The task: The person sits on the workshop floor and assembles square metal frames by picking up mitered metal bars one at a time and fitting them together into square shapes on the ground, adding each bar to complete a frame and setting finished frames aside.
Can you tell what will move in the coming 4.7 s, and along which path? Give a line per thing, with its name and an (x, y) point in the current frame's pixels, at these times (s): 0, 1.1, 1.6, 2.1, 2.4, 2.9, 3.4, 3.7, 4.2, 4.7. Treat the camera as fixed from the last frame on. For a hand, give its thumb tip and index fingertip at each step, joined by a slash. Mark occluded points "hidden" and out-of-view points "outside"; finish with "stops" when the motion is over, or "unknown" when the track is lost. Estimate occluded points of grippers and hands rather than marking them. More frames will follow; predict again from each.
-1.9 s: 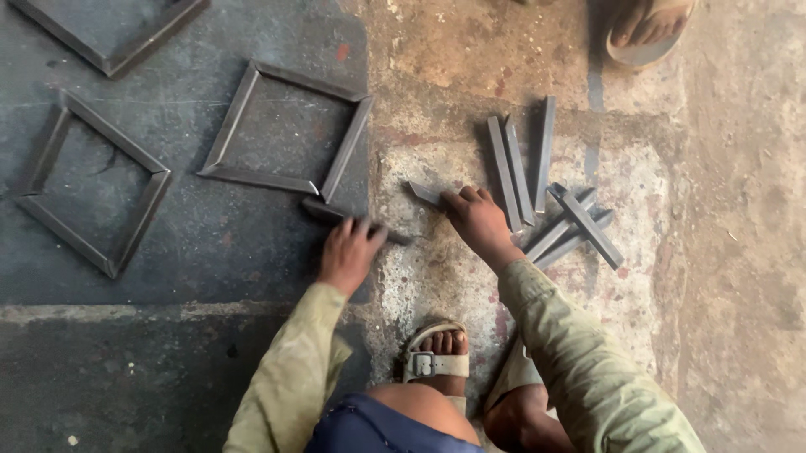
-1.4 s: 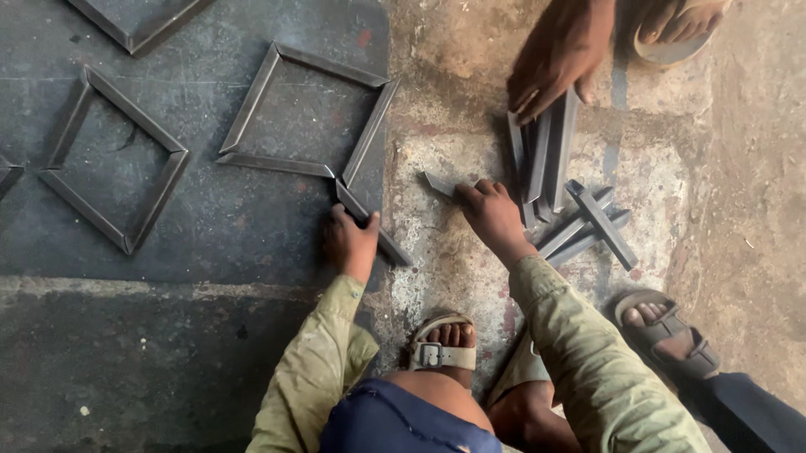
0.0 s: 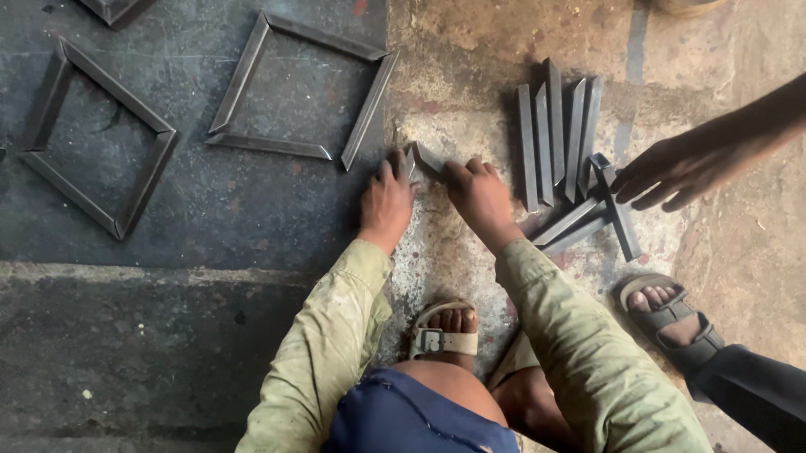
mitered metal bar: (401, 174) (393, 143) (387, 148) (384, 172) stops
mitered metal bar: (440, 167) (427, 141) (425, 145) (453, 161) stops
mitered metal bar: (528, 147) (528, 147) (528, 147) (528, 147) (531, 133) (555, 112) (541, 137) (432, 180) (368, 214) (377, 237)
bunch of mitered metal bars: (565, 136) (565, 136) (565, 136) (565, 136) (570, 127) (599, 108) (590, 115) stops
left hand: (416, 187)/(398, 149) (396, 149)/(399, 116) (407, 159)/(393, 119) (439, 328)/(436, 301) (449, 328)/(447, 306) (440, 288)/(438, 274) (439, 295)/(434, 257) (416, 258)/(391, 218) (367, 261)/(355, 252) (375, 277)/(353, 260)
right hand: (450, 186)/(447, 166) (436, 159)/(439, 144) (431, 166)/(437, 141) (548, 206)/(564, 193) (516, 202)/(542, 171) (554, 161)/(568, 131) (550, 163)/(541, 155) (417, 267)/(407, 249) (430, 250)/(427, 231) (415, 278)/(410, 242)

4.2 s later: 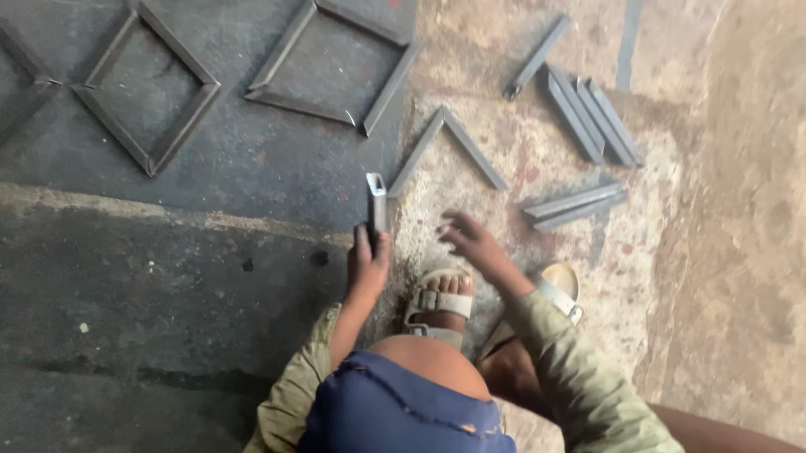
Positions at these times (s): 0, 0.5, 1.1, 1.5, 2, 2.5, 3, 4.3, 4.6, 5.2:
mitered metal bar: (417, 154) (417, 154) (417, 154) (417, 154) (417, 154) (417, 154) (417, 154) (417, 154) (417, 154) (412, 138)
mitered metal bar: (377, 214) (383, 236) (431, 236) (423, 240) (424, 233) (426, 228) (426, 228) (423, 225) stops
left hand: (387, 236)/(375, 230) (392, 253)/(373, 237) (411, 257)/(393, 236) (403, 240)/(393, 230) (389, 221)/(376, 194) (388, 212)/(378, 194) (388, 212)/(378, 193) (385, 211)/(377, 193) (379, 206)/(374, 191) (394, 186)/(387, 163)
right hand: (445, 232)/(442, 217) (432, 253)/(428, 222) (455, 251)/(446, 231) (448, 244)/(438, 222) (444, 238)/(438, 218) (445, 232)/(438, 211) (442, 232)/(438, 216) (436, 234)/(434, 212) (437, 233)/(434, 212) (441, 230)/(436, 210)

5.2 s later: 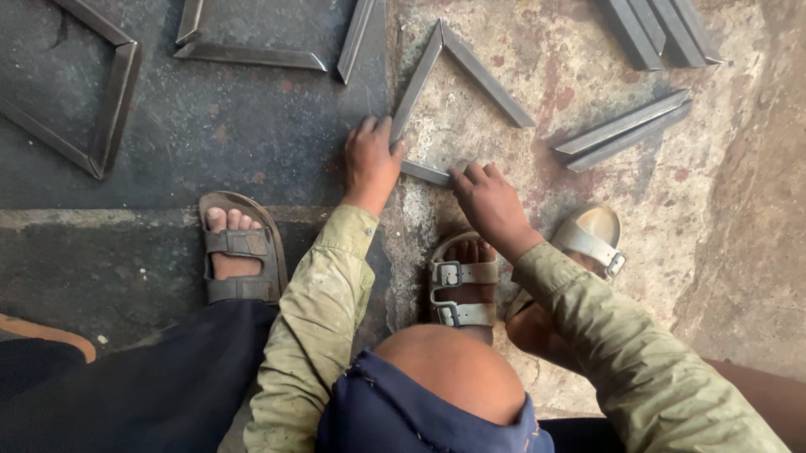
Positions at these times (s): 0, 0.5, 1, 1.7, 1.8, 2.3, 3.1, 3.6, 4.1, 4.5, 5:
mitered metal bar: (438, 177) (438, 177) (436, 176) (442, 181) (442, 181) (442, 181) (427, 178) stops
left hand: (400, 144)/(387, 117) (401, 146)/(387, 118) (395, 142)/(382, 113) (400, 139)/(386, 112) (400, 138)/(387, 111) (399, 139)/(388, 110) (397, 194)/(373, 175) (382, 171)/(361, 155) (381, 166)/(366, 146) (382, 165)/(369, 147) (380, 164)/(361, 142)
right hand: (462, 194)/(453, 170) (461, 193)/(452, 170) (459, 195)/(452, 169) (488, 110)/(485, 77) (490, 110)/(485, 78) (491, 104)/(486, 74) (456, 205)/(445, 175) (449, 203)/(437, 175) (447, 199)/(436, 171) (447, 199)/(437, 171) (444, 200)/(442, 168)

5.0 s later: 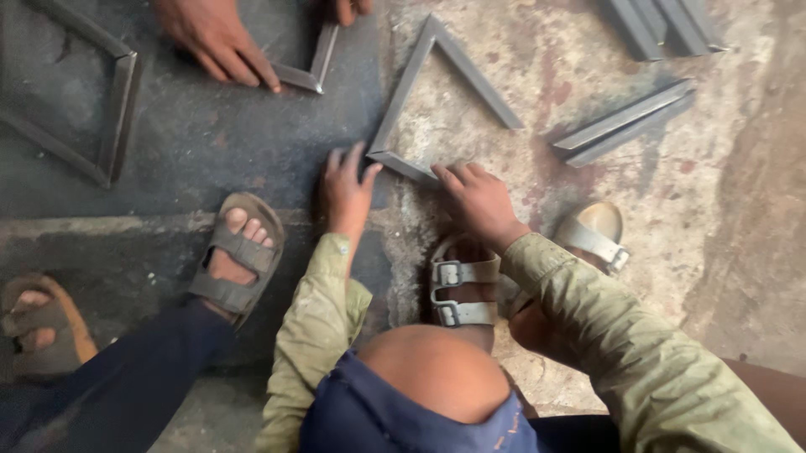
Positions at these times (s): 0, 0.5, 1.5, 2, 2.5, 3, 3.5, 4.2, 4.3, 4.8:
mitered metal bar: (402, 84) (402, 84) (394, 89) (396, 88) (400, 90) (399, 93) (400, 89) (389, 109) stops
mitered metal bar: (623, 115) (623, 115) (623, 115) (623, 115) (623, 115) (623, 115) (623, 115) (624, 123) (624, 123) (653, 124)
left hand: (378, 164)/(358, 142) (406, 194)/(389, 161) (392, 147)/(364, 113) (395, 130)/(380, 95) (399, 132)/(385, 96) (399, 134)/(384, 97) (398, 134)/(382, 97) (416, 209)/(409, 176) (415, 211)/(407, 178) (413, 215)/(399, 179)
right hand: (444, 199)/(441, 166) (553, 169)/(562, 130) (512, 117)/(513, 103) (505, 112)/(510, 100) (508, 128)/(515, 109) (508, 121)/(518, 108) (511, 111)/(525, 102) (590, 158)/(589, 131) (594, 158)/(586, 131) (615, 167)/(612, 138)

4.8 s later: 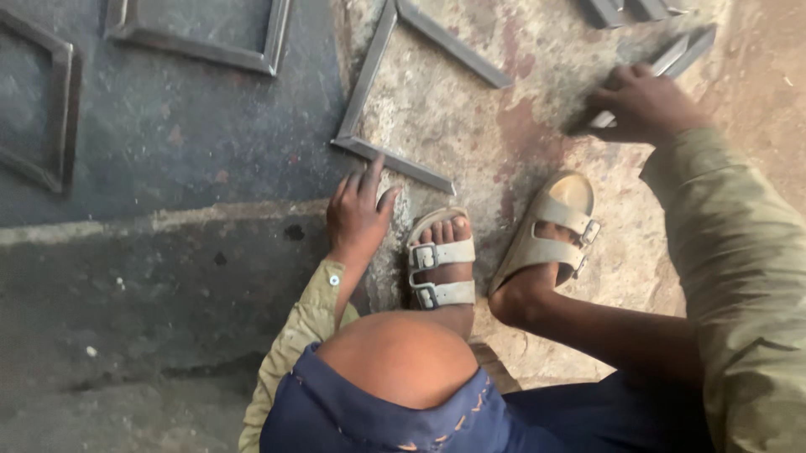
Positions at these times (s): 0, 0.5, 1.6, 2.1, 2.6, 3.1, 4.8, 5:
mitered metal bar: (366, 70) (366, 70) (366, 70) (366, 70) (366, 70) (366, 70) (359, 77) (346, 83)
mitered metal bar: (453, 44) (453, 44) (453, 44) (453, 44) (453, 44) (453, 44) (429, 37) (414, 51)
mitered metal bar: (630, 82) (542, 104) (495, 146) (487, 144) (484, 146) (485, 142) (477, 146) (477, 146)
left hand: (397, 192)/(379, 155) (451, 191)/(429, 147) (415, 185)/(400, 162) (420, 187)/(408, 163) (419, 187)/(409, 166) (417, 191)/(409, 163) (369, 156)/(333, 127) (369, 157)/(335, 128)
right hand: (595, 133)/(590, 104) (550, 76)/(538, 68) (495, 130)/(518, 109) (495, 133)/(512, 107) (496, 138)/(509, 113) (488, 138)/(501, 115) (439, 44)/(414, 11) (429, 59)/(402, 23)

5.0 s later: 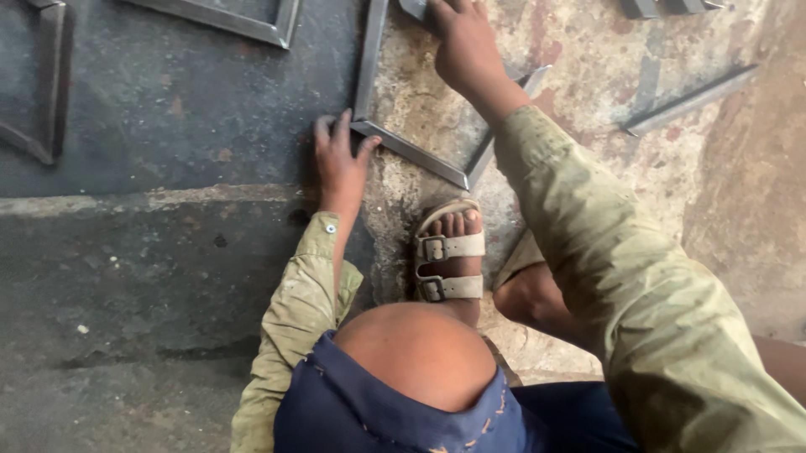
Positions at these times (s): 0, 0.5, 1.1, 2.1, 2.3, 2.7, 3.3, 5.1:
mitered metal bar: (441, 25) (447, 5) (481, 19) (489, 32) (492, 35) (483, 33) (477, 30) hidden
left hand: (382, 138)/(347, 105) (375, 86)/(356, 55) (365, 99)/(351, 64) (362, 102)/(347, 67) (360, 103)/(347, 68) (360, 102)/(346, 70) (360, 106)/(348, 74) (369, 136)/(343, 107)
right hand: (451, 36)/outside (458, 16)/outside (514, 47)/(507, 25) (545, 60)/(559, 36) (536, 78)/(552, 49) (533, 82)/(546, 51) (525, 86)/(541, 57) unknown

